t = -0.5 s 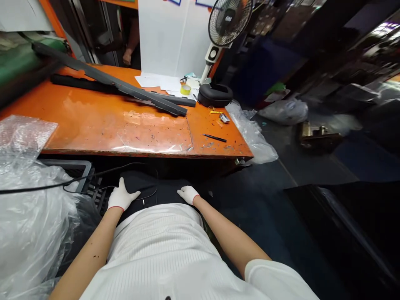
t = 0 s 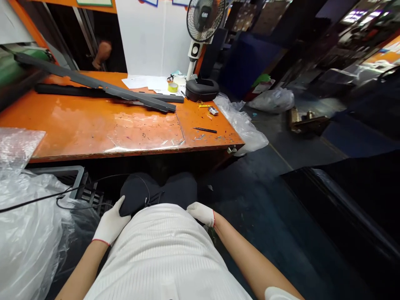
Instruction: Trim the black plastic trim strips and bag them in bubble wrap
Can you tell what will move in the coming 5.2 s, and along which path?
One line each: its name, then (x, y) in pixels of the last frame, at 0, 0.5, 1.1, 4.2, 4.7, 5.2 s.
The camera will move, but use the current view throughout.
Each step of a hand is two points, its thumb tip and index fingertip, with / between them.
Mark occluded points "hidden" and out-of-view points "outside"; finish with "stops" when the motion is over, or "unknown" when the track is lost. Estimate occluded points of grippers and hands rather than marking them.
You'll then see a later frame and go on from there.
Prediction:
long black plastic trim strip: (103, 87) (103, 87) (103, 87) (128, 99) (129, 100) (132, 100)
slim black trimming knife: (206, 130) (206, 130) (206, 130) (199, 120) (200, 118) (202, 123)
left hand: (127, 214)/(123, 195) (115, 212)/(113, 206) (131, 195)/(127, 193) (175, 117)/(174, 124) (174, 119)/(171, 126) (177, 118)/(173, 123)
right hand: (182, 214)/(192, 215) (175, 203)/(181, 208) (171, 196)/(174, 202) (198, 118)/(193, 127) (199, 116)/(190, 125) (199, 123)/(189, 130)

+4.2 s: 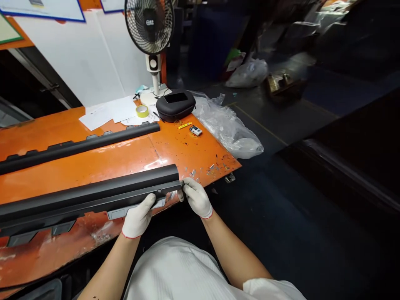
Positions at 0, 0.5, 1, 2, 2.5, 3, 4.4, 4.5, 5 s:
long black plastic trim strip: (78, 204) (81, 202) (86, 201) (103, 197) (116, 203) (136, 182) (128, 188) (129, 188) (139, 187)
slim black trimming knife: (184, 188) (183, 189) (187, 190) (199, 191) (210, 182) hidden (180, 204) stops
left hand: (152, 193)/(154, 187) (152, 194)/(152, 188) (155, 195)/(153, 189) (167, 191)/(167, 188) (188, 196)/(192, 200) (118, 190)/(116, 185) (131, 194)/(130, 193) (131, 194)/(130, 193) (134, 195)/(133, 192)
right hand: (181, 183)/(178, 187) (182, 183)/(174, 187) (184, 189)/(175, 193) (189, 193)/(191, 189) (207, 178)/(211, 174) unknown

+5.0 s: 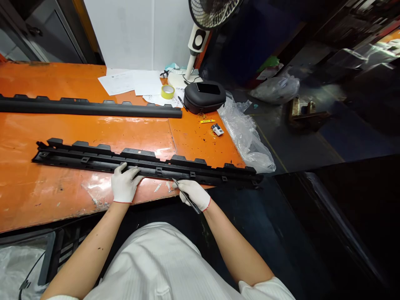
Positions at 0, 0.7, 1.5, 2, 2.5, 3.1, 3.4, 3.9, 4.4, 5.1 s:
long black plastic trim strip: (147, 167) (152, 166) (152, 166) (154, 166) (187, 169) (196, 172) (199, 171) stops
slim black trimming knife: (187, 197) (176, 194) (175, 192) (175, 188) (205, 181) (197, 187) (191, 194) (176, 190) (166, 189) (158, 187)
left hand: (140, 173)/(139, 170) (148, 175)/(146, 171) (148, 175)/(147, 171) (148, 174)/(147, 171) (125, 159)/(118, 154) (114, 155)/(102, 147) (114, 155)/(103, 147) (116, 154)/(106, 148) (118, 154)/(110, 150) (120, 154)/(112, 151)
right hand: (175, 185)/(171, 189) (168, 182)/(167, 187) (165, 182)/(164, 186) (167, 184)/(163, 182) (194, 179)/(192, 177) (191, 184)/(193, 186) (180, 183)/(181, 188) (168, 184)/(167, 188) (158, 181)/(156, 183) (148, 179)/(148, 184)

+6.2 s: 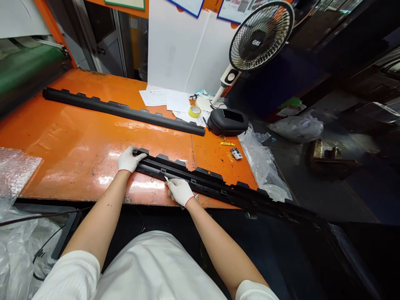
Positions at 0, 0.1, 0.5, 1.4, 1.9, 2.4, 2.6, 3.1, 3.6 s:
slim black trimming knife: (173, 191) (173, 191) (175, 195) (173, 188) (174, 187) (174, 186) (174, 186) (177, 182) (170, 181)
right hand: (166, 182)/(166, 189) (166, 182)/(166, 189) (165, 187)/(165, 190) (171, 188)/(170, 186) (171, 188)/(170, 186) (171, 187)/(170, 185) (171, 187)/(170, 186) (173, 183)/(170, 180) (169, 180)/(167, 177)

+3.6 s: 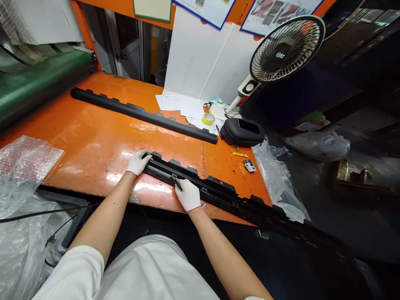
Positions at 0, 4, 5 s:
long black plastic trim strip: (230, 200) (142, 171) (151, 176)
slim black trimming knife: (179, 185) (175, 234) (238, 201)
left hand: (151, 156)/(152, 157) (137, 145)/(133, 139) (170, 188)/(170, 188)
right hand: (178, 185)/(175, 181) (170, 237)/(166, 244) (239, 200)/(232, 195)

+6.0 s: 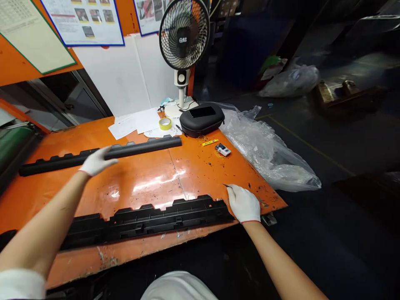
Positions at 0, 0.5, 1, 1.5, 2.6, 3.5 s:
long black plastic trim strip: (122, 225) (122, 225) (122, 225) (122, 225) (122, 225) (103, 235)
long black plastic trim strip: (105, 161) (108, 167) (114, 167) (115, 181) (117, 181) (120, 169)
slim black trimming knife: (229, 188) (229, 188) (227, 186) (227, 182) (222, 184) (224, 185)
right hand: (229, 188)/(227, 188) (230, 188)/(227, 187) (228, 188)/(225, 188) (227, 182)/(221, 179) (220, 184)/(217, 185) (222, 184)/(218, 182)

